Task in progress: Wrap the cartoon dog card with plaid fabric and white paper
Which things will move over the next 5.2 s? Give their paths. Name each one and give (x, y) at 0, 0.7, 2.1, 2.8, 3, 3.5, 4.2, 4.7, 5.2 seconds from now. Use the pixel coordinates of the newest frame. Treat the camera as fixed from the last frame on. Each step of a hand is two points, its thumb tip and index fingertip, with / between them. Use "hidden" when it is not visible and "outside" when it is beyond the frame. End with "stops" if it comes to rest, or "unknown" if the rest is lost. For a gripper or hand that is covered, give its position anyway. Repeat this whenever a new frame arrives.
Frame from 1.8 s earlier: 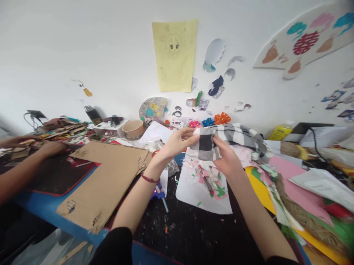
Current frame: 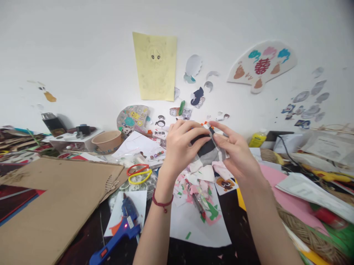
small plaid fabric piece: (207, 149) (203, 142) (211, 143) (226, 146) (224, 150) (214, 142) (205, 146) (199, 142) (198, 143)
left hand: (212, 136)/(211, 135) (188, 125)/(188, 134) (200, 144)/(208, 148) (211, 136)/(206, 128) (204, 137)/(202, 129) (222, 149)/(211, 129) (201, 134)/(202, 135) (195, 134)/(195, 136) (189, 131)/(190, 136)
right hand: (213, 133)/(211, 123) (213, 132)/(213, 123) (220, 137)/(218, 135) (238, 134)/(238, 142) (231, 133)/(232, 138) (219, 138)/(219, 133) (210, 148)/(207, 140) (200, 152)/(200, 142) (198, 159)/(201, 155)

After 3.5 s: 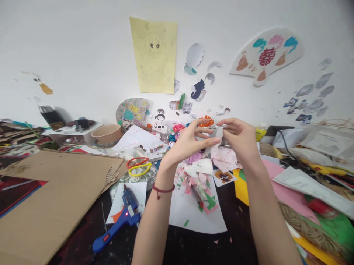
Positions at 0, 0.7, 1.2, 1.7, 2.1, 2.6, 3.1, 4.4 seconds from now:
small plaid fabric piece: (213, 135) (204, 139) (198, 134) (197, 136) (191, 132) (189, 141) (187, 145) (173, 213)
cartoon dog card: (225, 177) (225, 177) (225, 177) (225, 177) (225, 177) (223, 176) (224, 177) (200, 213)
left hand: (221, 140)/(211, 121) (200, 127)/(201, 128) (194, 126)/(194, 129) (189, 124)/(189, 129) (183, 121)/(186, 124) (189, 132)/(188, 138) (188, 133)/(189, 138) (182, 187)/(179, 198)
right hand: (218, 131)/(218, 125) (209, 140)/(206, 133) (199, 144)/(199, 134) (197, 151)/(199, 147) (206, 160)/(206, 159) (221, 176)/(216, 168) (221, 177)/(217, 169) (212, 214)/(211, 215)

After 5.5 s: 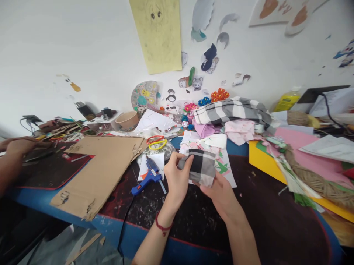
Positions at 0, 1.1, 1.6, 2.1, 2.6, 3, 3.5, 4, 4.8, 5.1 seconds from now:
small plaid fabric piece: (200, 166) (209, 195) (210, 206) (200, 172) (202, 178) (208, 174) (206, 174) (206, 181) (204, 177) (204, 177)
cartoon dog card: (195, 183) (203, 180) (209, 190) (203, 166) (183, 171) (191, 166) (197, 162) (197, 166) (193, 163) (196, 163)
left hand: (191, 156)/(186, 161) (193, 193)/(198, 193) (203, 210)/(201, 201) (193, 168)/(194, 169) (178, 176)/(181, 174) (191, 178)/(198, 173) (190, 173)/(196, 168) (194, 175)/(199, 171) (187, 174)/(192, 170) (190, 174)/(193, 171)
right hand: (200, 182)/(201, 164) (223, 186)/(206, 178) (226, 207)/(212, 199) (210, 164)/(202, 164) (227, 183)/(207, 183) (216, 200)/(205, 189) (224, 191)/(216, 188) (208, 200)/(199, 173) (217, 247)/(201, 206) (217, 189)/(210, 186)

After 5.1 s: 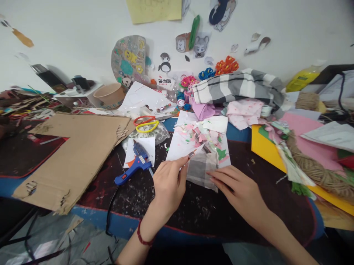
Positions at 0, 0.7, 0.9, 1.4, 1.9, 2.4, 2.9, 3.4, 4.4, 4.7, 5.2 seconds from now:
small plaid fabric piece: (202, 169) (203, 174) (206, 179) (203, 173) (202, 174) (203, 173) (201, 170) (205, 174) (202, 161) stops
cartoon dog card: (193, 153) (196, 161) (196, 162) (197, 160) (196, 160) (195, 161) (195, 160) (195, 159) (196, 165) (202, 172) (200, 172)
left hand: (185, 165)/(190, 161) (190, 167)/(192, 165) (191, 166)/(192, 164) (191, 166)/(190, 164) (190, 166)/(189, 165) (188, 165)/(188, 167) (187, 165)/(187, 166) (187, 165)/(187, 166) (194, 177)/(205, 172) (200, 185)/(211, 178) (195, 185)/(207, 178)
right hand: (215, 181)/(207, 177) (209, 184)/(206, 184) (221, 182)/(218, 184) (208, 185)/(205, 185) (213, 187)/(208, 184) (220, 188)/(218, 185) (207, 187)/(201, 184) (227, 190)/(225, 187) (199, 208)/(193, 191) (201, 213)/(195, 199) (201, 216)/(194, 202)

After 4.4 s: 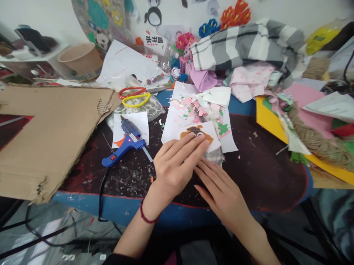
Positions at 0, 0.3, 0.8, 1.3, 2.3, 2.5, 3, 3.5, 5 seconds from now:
cartoon dog card: (199, 138) (203, 147) (201, 147) (198, 145) (199, 147) (198, 147) (199, 146) (183, 143) (181, 143)
left hand: (196, 152)/(210, 144) (201, 160)/(213, 153) (195, 161)/(209, 153) (196, 166)/(205, 152) (202, 164)/(200, 147) (195, 162)/(199, 152) (196, 156)/(199, 147) (180, 151)/(184, 144) (178, 152)/(179, 151)
right hand: (199, 183)/(194, 167) (202, 188)/(195, 175) (202, 190)/(195, 178) (202, 165)/(200, 144) (205, 164)/(200, 147) (208, 162)/(200, 147) (203, 166)/(199, 147) (189, 159)/(185, 143) (188, 158)/(184, 145)

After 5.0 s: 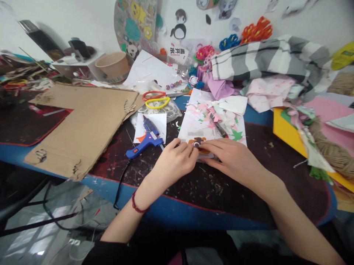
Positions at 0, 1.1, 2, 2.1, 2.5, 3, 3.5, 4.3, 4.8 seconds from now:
cartoon dog card: (197, 144) (205, 140) (227, 118) (229, 117) (173, 112) (240, 139) (219, 176) stops
blue hot glue gun: (150, 138) (150, 138) (150, 137) (151, 137) (150, 139) (172, 153) (185, 145) (185, 143) (190, 150)
left hand: (195, 152)/(194, 151) (196, 170)/(199, 162) (147, 148)/(143, 136) (145, 148)/(143, 136) (140, 151)/(141, 136) (166, 163)/(166, 177) (184, 151)/(182, 164) (186, 149)/(184, 160) (186, 152)/(183, 165)
right hand: (202, 159)/(200, 147) (211, 145)/(206, 144) (239, 121)/(234, 124) (241, 121)/(237, 124) (182, 109)/(175, 115) (244, 128)/(243, 134) (223, 173)/(218, 169) stops

